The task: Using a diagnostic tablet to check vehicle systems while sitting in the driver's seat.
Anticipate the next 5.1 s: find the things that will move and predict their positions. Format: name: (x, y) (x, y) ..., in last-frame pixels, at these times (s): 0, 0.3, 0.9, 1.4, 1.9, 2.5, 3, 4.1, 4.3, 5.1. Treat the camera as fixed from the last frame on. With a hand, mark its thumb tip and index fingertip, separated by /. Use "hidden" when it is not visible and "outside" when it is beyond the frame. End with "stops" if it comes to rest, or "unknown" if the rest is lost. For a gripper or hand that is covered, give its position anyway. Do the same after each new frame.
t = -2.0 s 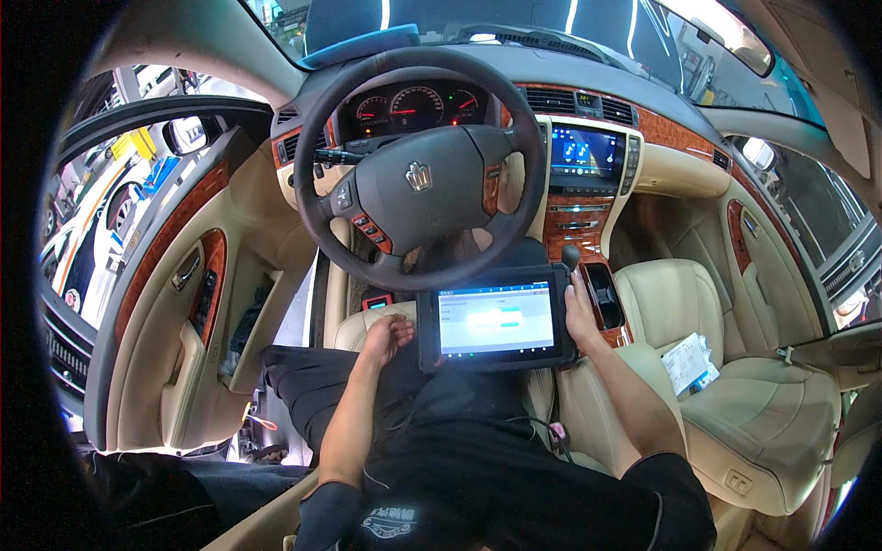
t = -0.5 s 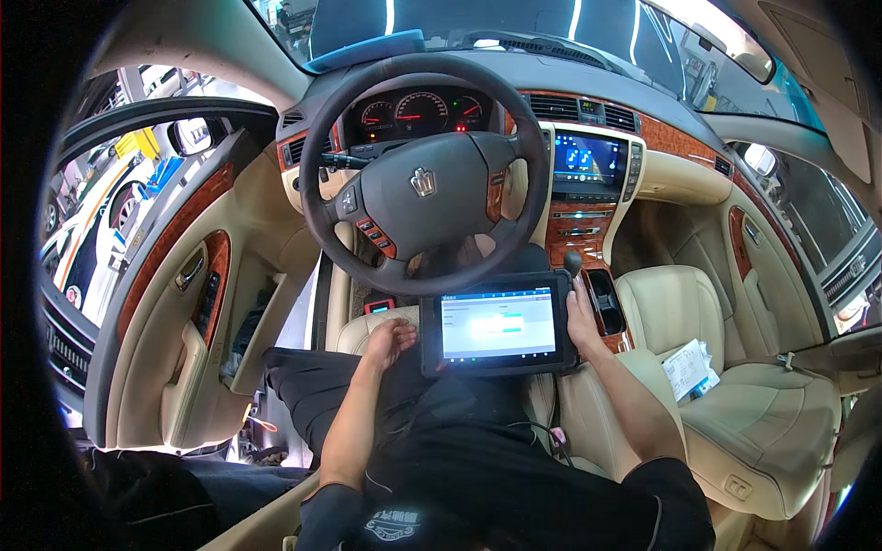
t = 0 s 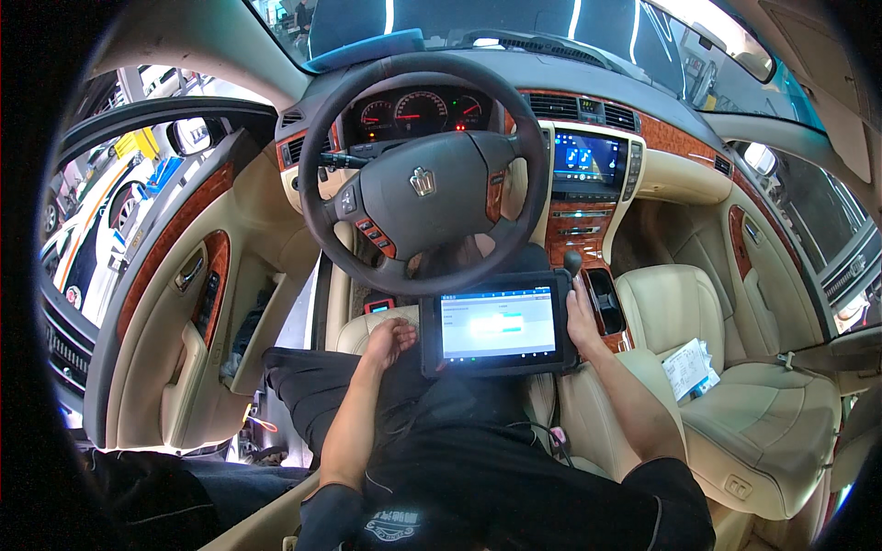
left hand: (396, 321)/(407, 322) (397, 320)/(407, 323) (395, 321)/(406, 323) (395, 320)/(406, 322) (396, 320)/(406, 322) (396, 321)/(406, 323) (396, 320)/(405, 322) (396, 321)/(406, 322) (396, 320)/(406, 322) (439, 302)/(423, 277)

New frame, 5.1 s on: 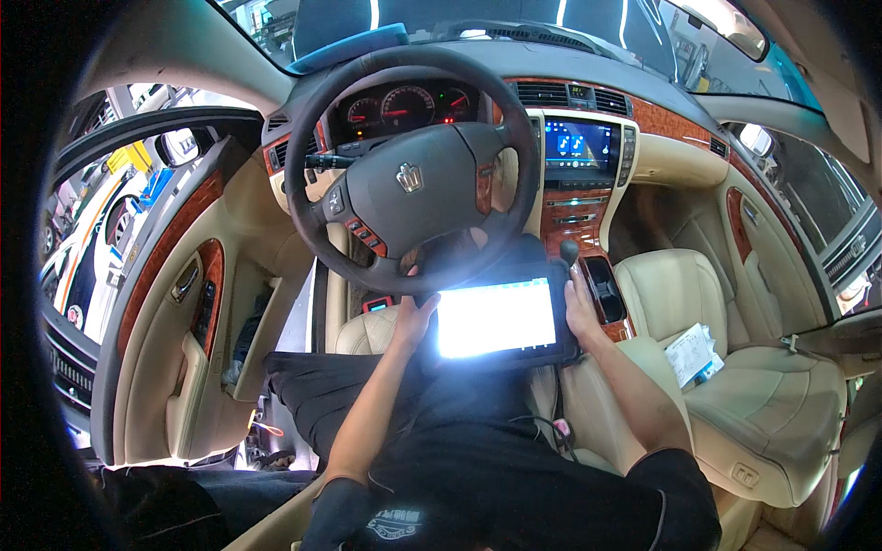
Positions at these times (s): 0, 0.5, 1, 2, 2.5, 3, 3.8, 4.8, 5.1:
left hand: (436, 297)/(419, 273) (442, 303)/(419, 273) (397, 299)/(400, 297) (380, 313)/(389, 313) stops

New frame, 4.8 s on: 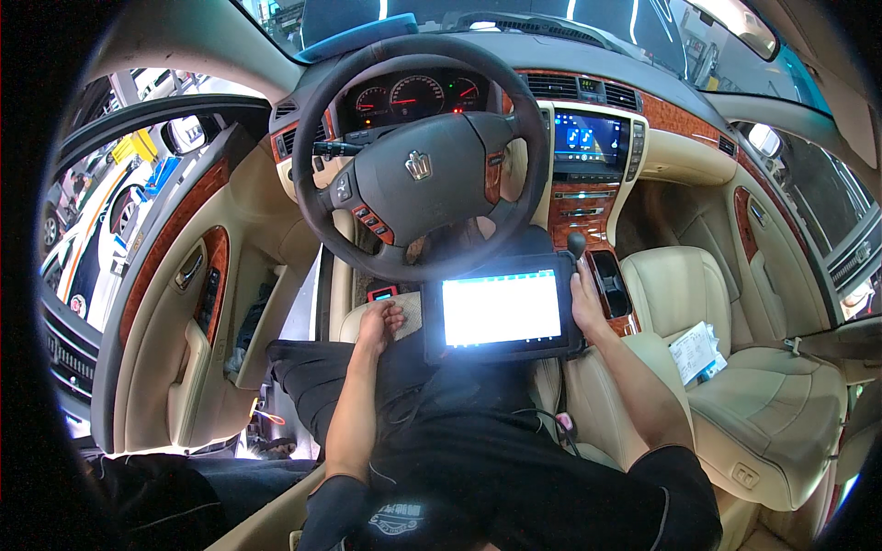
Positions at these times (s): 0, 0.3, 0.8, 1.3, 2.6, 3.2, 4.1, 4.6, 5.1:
left hand: (385, 302)/(393, 303) (385, 302)/(394, 304) (396, 302)/(401, 300) (445, 321)/(420, 291) (398, 303)/(411, 307) (406, 307)/(417, 307) stops

